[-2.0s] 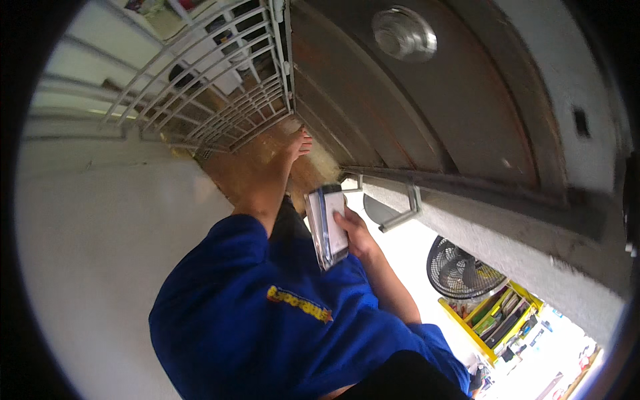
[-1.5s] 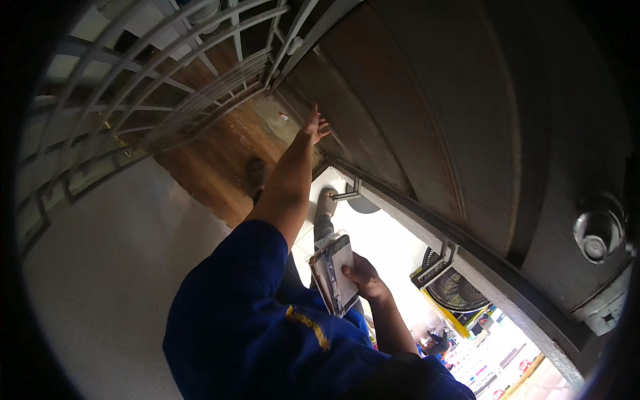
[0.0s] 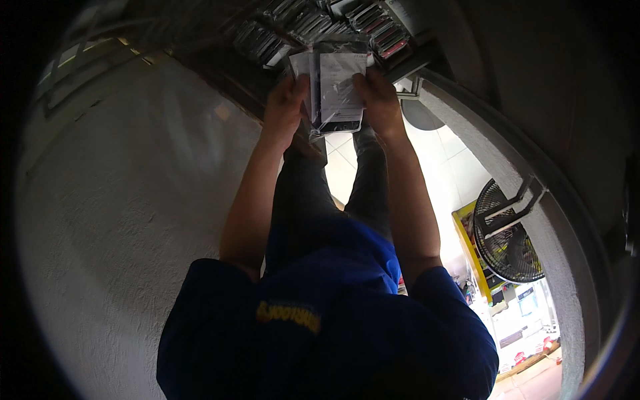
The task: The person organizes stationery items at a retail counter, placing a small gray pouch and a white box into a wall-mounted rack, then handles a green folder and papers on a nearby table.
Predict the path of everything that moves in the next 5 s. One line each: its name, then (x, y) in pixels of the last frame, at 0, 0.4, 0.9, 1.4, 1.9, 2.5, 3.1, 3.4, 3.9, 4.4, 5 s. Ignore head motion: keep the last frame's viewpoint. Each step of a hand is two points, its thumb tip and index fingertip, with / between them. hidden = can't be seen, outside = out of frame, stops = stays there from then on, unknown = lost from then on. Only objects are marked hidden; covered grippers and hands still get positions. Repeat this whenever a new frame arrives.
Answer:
blue phone in clear bag with paper slip: (341, 88) (366, 88) (387, 111) (408, 127) (414, 122) (416, 116) (417, 116) (416, 114) (414, 113) (417, 87) (363, 75)
black phone in clear bag with paper slip: (307, 85) (310, 88) (334, 130) (335, 146) (345, 114) (358, 111) (361, 111) (362, 109) (360, 112) (361, 118) (357, 123)
left hand: (304, 76)/(311, 72) (297, 80)/(301, 75) (323, 99)/(328, 112) (336, 111)/(329, 124) (351, 87)/(343, 73) (361, 82)/(355, 79) (365, 83)/(358, 76) (366, 82)/(348, 60) (364, 84)/(350, 71) (364, 90)/(362, 88) (361, 94)/(360, 91)
right hand: (354, 86)/(353, 77) (386, 82)/(376, 75) (397, 106)/(390, 91) (417, 118)/(411, 109) (413, 117)/(419, 112) (420, 112)/(426, 107) (423, 113)/(427, 108) (420, 111)/(425, 106) (419, 111)/(423, 105) (414, 93)/(418, 82) (368, 74)/(360, 65)

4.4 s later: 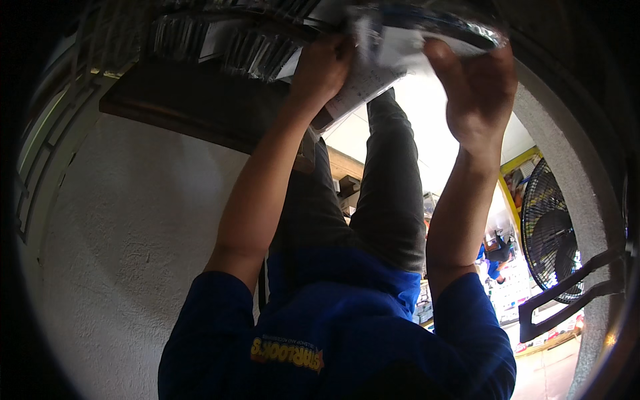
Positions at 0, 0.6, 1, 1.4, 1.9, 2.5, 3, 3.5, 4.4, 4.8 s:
blue phone in clear bag with paper slip: (425, 35) (328, 28) (356, 31) (350, 32) (328, 19) (320, 8) outside stops
black phone in clear bag with paper slip: (356, 88) (352, 96) (341, 110) (323, 116) (300, 112) (313, 63) (350, 78) (371, 85) (374, 74) (375, 71)
left hand: (351, 45)/(350, 43) (347, 53)/(348, 48) (333, 66)/(339, 65) (307, 65)/(325, 66) (272, 60)/(298, 70) (266, 39)/(284, 48) (308, 12)/(298, 13) outside outside outside
right hand: (425, 45)/(429, 21) (346, 22)/(331, 11) (376, 19)/(360, 11) (384, 40)/(359, 22) (361, 12)/outside (332, 47)/(333, 47) (363, 69)/(362, 50) (391, 72)/(384, 60) (398, 58)/(385, 50) (399, 54)/(387, 48)

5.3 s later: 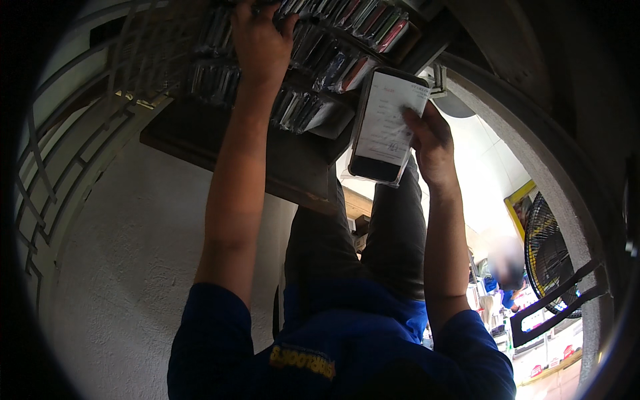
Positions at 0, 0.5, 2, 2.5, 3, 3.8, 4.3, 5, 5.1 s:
black phone in clear bag with paper slip: (389, 126) (388, 123) (389, 118) (387, 118) (383, 107) (293, 30) outside hidden hidden
left hand: (288, 15)/(274, 6) (287, 12)/(270, 5) (257, 1)/(252, 6) outside (270, 7)/outside (267, 1)/outside (283, 7)/outside (242, 39)/(222, 24) (217, 70)/(201, 57)
right hand: (409, 110)/(397, 104) (408, 109)/(398, 101) (410, 103)/(399, 96) (408, 103)/(398, 96) (402, 93)/(394, 84) outside outside outside outside

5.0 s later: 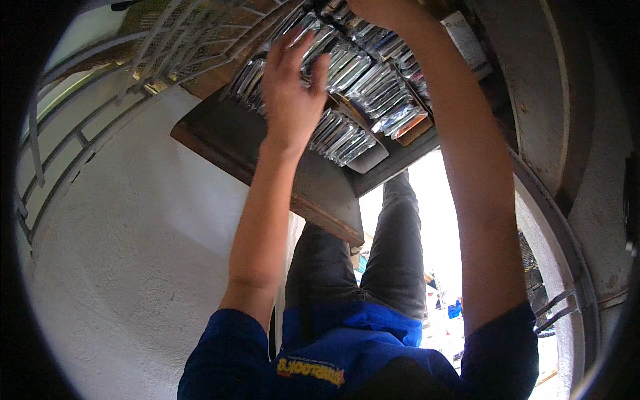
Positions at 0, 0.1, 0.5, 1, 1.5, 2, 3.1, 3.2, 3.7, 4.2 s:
dark metal drawer full of bagged phones: (328, 110) (328, 110) (328, 110) (328, 110) (333, 113) (379, 65) (589, 259) (589, 259) (589, 259) hidden
left hand: (329, 60)/(314, 35) (293, 83)/(279, 61) (232, 132)/(222, 117) (205, 161)/(203, 147) (247, 160)/(271, 144) (328, 64)/(348, 50) unknown
right hand: outside outside outside (409, 106)/(418, 91) (411, 209)/(410, 205) (427, 204)/(426, 202) (442, 230)/(440, 226) (446, 236)/(443, 234) (451, 261)/(448, 256) (436, 290)/(433, 284)

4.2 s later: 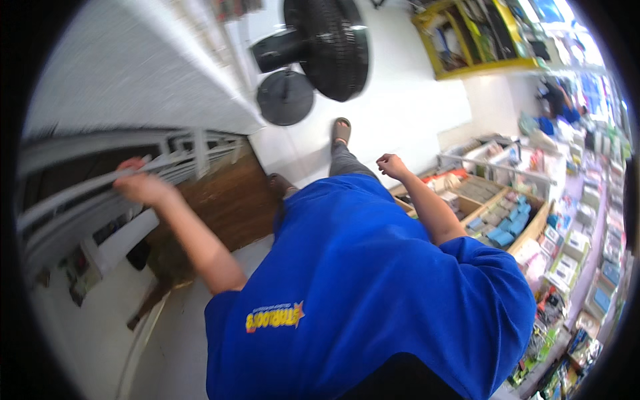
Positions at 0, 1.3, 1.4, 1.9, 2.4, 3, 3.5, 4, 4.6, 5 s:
left hand: (114, 189)/(130, 168) (382, 7)/(376, 9) outside (431, 2)/(425, 2) outside outside outside outside outside outside
right hand: (379, 164)/(378, 164) (454, 96)/(452, 98) (461, 91)/(458, 91) (503, 25)/(504, 26) (510, 37)/(515, 44) (510, 37)/(518, 43) (511, 34)/(517, 39) (512, 36)/(519, 42) (514, 41)/(523, 44) (513, 43)/(521, 46)

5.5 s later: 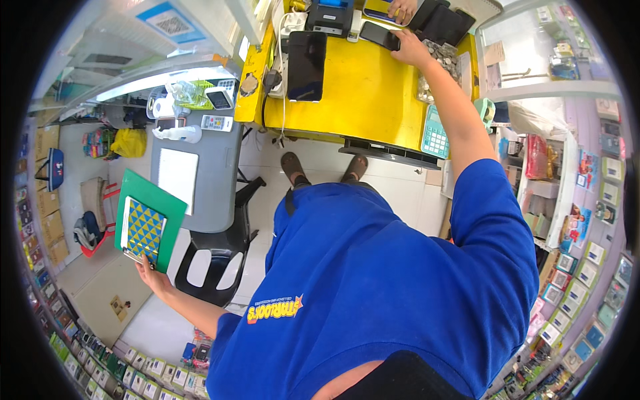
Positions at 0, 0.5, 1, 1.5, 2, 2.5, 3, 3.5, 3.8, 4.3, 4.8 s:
green clipboard: (150, 221) (373, 132) (380, 126) (293, 182) (218, 213) (215, 203) (212, 202) (214, 204) (214, 202) (192, 205) (192, 205)
blue and yellow patterned sheet with white papers: (145, 228) (346, 133) (359, 125) (294, 185) (227, 207) (224, 198) (224, 203) (227, 203) (225, 197) (205, 196) (207, 209)
left hand: (143, 254)/(138, 248) (321, 132)/(321, 125) (336, 132)/(323, 118) (276, 199)/(261, 195) (219, 220)/(216, 222) (224, 217)/(219, 223) (223, 223)/(222, 224) (222, 221)/(222, 223) (221, 218)/(221, 223) (193, 213)/(203, 204) (199, 222)/(209, 215)
right hand: (392, 51)/(392, 28) (425, 109)/(417, 105) (373, 130)/(380, 107) (312, 166)/(300, 150) (234, 191)/(229, 178) (234, 182)/(222, 168) (236, 191)/(219, 178) (239, 188)/(224, 177) (234, 182)/(227, 173) (209, 177)/(206, 166) (206, 188)/(200, 180)

